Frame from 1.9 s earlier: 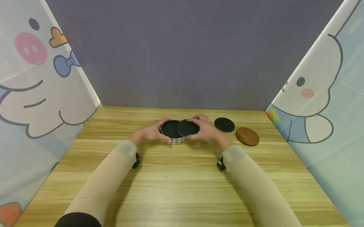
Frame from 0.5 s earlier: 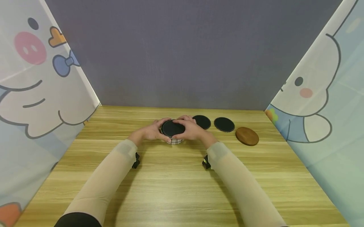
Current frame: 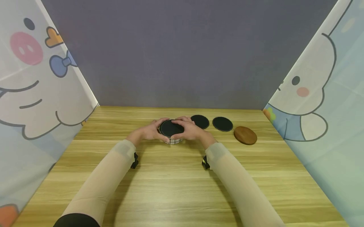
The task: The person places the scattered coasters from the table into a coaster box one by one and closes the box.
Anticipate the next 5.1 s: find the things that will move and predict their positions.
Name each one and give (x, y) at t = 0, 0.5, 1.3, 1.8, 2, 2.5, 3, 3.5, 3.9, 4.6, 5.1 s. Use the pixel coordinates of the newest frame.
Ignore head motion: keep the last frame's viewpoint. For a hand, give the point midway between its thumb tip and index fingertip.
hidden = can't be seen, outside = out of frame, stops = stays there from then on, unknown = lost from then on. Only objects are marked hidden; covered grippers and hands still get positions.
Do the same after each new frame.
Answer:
black round coaster: (200, 122) (200, 122) (199, 122) (198, 122) (199, 122) (198, 126) (200, 134) (199, 138) stops
right hand: (170, 130) (170, 130) (194, 121) (197, 121) (197, 121) (196, 126) (198, 136) (198, 139) (196, 140) (197, 144) (198, 144)

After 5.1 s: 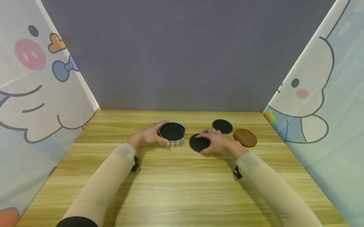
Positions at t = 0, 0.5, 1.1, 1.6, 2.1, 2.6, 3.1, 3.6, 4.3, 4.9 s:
black round coaster: (200, 143) (201, 140) (200, 137) (194, 133) (185, 132) (176, 131) (172, 131) stops
right hand: (198, 147) (200, 143) (198, 138) (192, 135) (182, 133) (173, 132) (170, 132) (169, 133) (170, 134) (183, 134)

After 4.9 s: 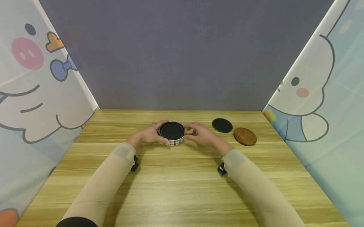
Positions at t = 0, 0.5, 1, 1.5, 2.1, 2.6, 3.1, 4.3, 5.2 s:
black round coaster: (222, 125) (222, 125) (222, 125) (221, 125) (218, 130) (213, 136) (205, 138) (203, 139) (194, 132)
right hand: (183, 133) (204, 133) (220, 124) (220, 124) (215, 131) (210, 137) (205, 140) (202, 142) (191, 135)

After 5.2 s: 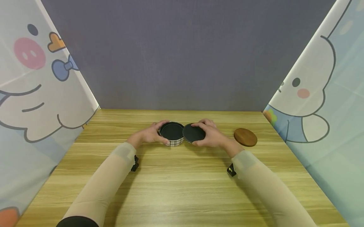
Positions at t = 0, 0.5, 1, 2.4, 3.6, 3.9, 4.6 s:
black round coaster: (194, 132) (184, 131) (174, 130) (172, 130) stops
right hand: (192, 135) (182, 133) (172, 132) (170, 132) (182, 131) (192, 135) (229, 132)

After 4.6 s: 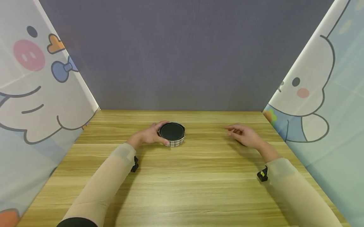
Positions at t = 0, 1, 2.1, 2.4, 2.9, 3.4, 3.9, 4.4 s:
round wooden lid: hidden (243, 137) (234, 134) (224, 132) (208, 132) (194, 131) (179, 130) (171, 130)
right hand: (229, 133) (241, 139) (234, 134) (223, 133) (207, 133) (192, 131) (176, 131) (168, 131)

